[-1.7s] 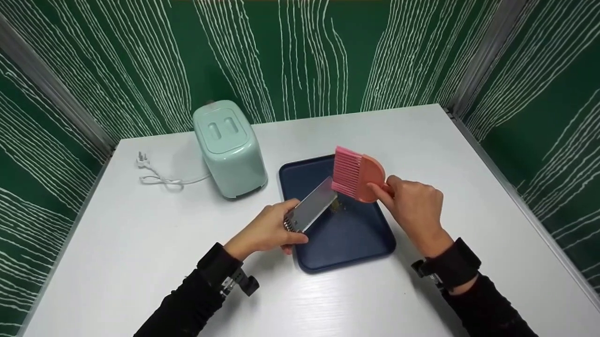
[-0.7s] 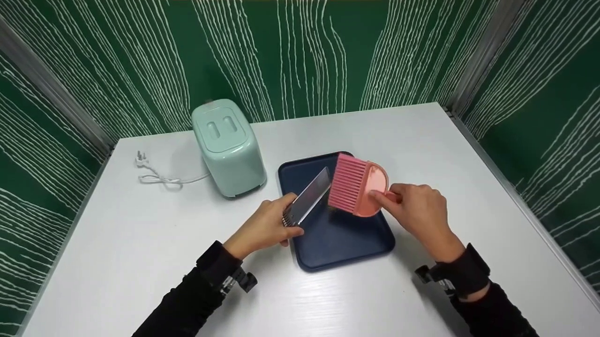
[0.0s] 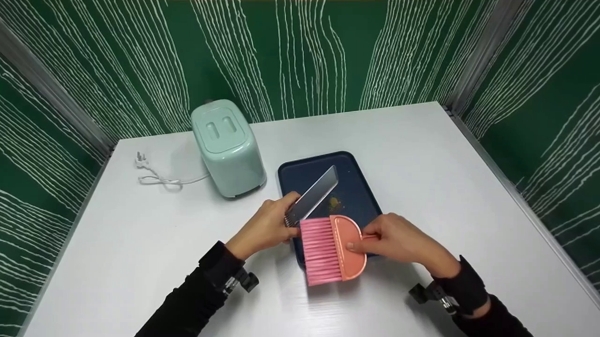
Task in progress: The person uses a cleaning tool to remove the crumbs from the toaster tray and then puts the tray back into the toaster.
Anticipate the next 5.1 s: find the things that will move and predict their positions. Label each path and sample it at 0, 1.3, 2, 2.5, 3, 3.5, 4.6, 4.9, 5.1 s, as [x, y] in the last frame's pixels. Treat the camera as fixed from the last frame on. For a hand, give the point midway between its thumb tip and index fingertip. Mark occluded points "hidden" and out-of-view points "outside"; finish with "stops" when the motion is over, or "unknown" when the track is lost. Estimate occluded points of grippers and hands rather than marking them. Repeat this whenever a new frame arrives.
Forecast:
pink and orange hand brush: [337, 248] [347, 228] [362, 209] stops
right hand: [377, 246] [385, 229] [398, 214] stops

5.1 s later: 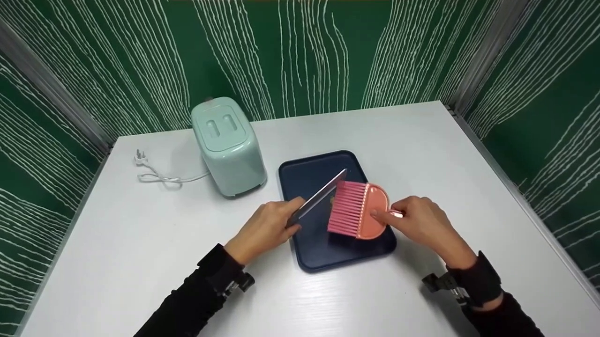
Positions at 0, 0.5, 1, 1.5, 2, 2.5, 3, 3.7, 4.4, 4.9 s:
metal toaster crumb tray: [318, 197] [312, 195] [312, 199] [314, 195] [314, 194] [316, 195] [319, 195] [305, 198] [319, 182] [316, 188]
pink and orange hand brush: [362, 211] [358, 213] [361, 196] [362, 202] [362, 204] [358, 208] [349, 224] [345, 210] [333, 209] [331, 213]
right hand: [400, 218] [397, 220] [400, 208] [400, 212] [402, 214] [397, 216] [386, 229] [383, 223] [373, 219] [373, 222]

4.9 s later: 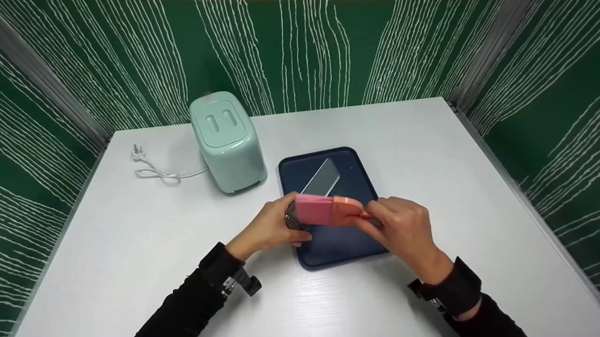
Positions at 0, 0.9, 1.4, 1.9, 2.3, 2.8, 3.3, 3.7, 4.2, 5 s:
metal toaster crumb tray: [317, 185] [313, 192] [313, 192] [317, 195] [319, 195] [319, 198] [316, 197] [320, 201] stops
pink and orange hand brush: [333, 211] [331, 227] [338, 226] [342, 220] [347, 227] [342, 224] [347, 230] [340, 232] [351, 216] [366, 203]
right hand: [375, 219] [372, 218] [380, 216] [386, 215] [389, 216] [384, 212] [389, 216] [383, 217] [394, 207] [409, 204]

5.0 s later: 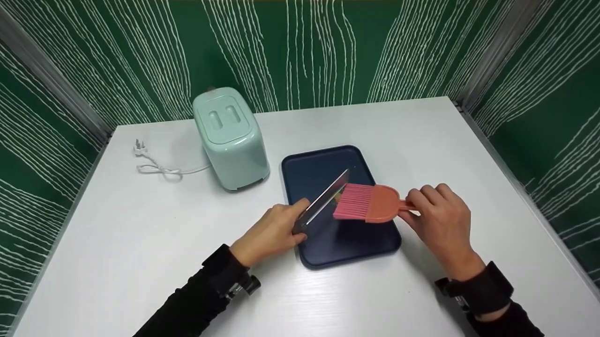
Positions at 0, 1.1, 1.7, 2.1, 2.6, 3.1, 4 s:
pink and orange hand brush: [370, 203] [375, 193] [363, 196] [369, 192] [364, 201] [370, 191] [372, 189]

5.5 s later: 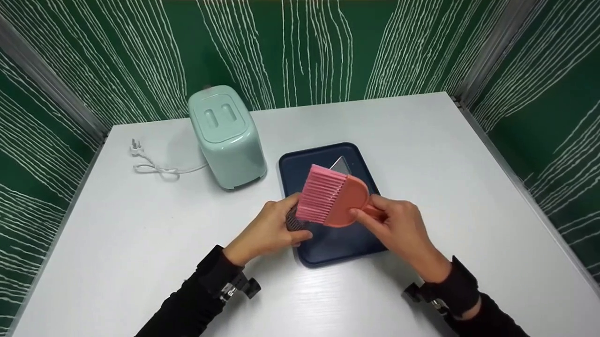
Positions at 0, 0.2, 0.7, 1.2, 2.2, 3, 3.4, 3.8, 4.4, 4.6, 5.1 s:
metal toaster crumb tray: [296, 214] [299, 212] [307, 195] [307, 201] [314, 194] [310, 189] [308, 183] [306, 180] [303, 175] stops
pink and orange hand brush: [337, 198] [341, 196] [347, 200] [347, 191] [373, 169] [393, 162] [414, 164] [420, 175] [420, 179] [421, 178] [415, 176]
left hand: [325, 218] [323, 221] [320, 220] [320, 222] [317, 220] [316, 217] [318, 212] [320, 205] [318, 199] stops
right hand: [373, 215] [379, 214] [388, 216] [388, 207] [409, 194] [428, 180] [445, 183] [453, 187] [452, 192] [452, 191] [430, 180]

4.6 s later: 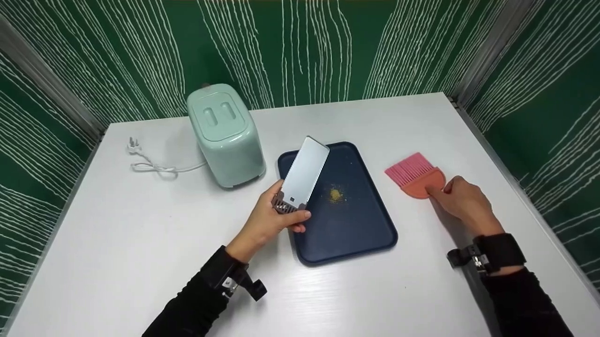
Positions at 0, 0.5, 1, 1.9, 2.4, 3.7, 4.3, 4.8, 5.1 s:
metal toaster crumb tray: [303, 174] [302, 171] [311, 169] [314, 170] [311, 171] [276, 205] [257, 213] stops
left hand: [317, 198] [320, 195] [331, 195] [332, 191] [325, 194] [238, 151] [235, 128] [238, 133] [238, 134]
right hand: [448, 190] [427, 179] [360, 183] [320, 190] [318, 187] [291, 221] [272, 226] stops

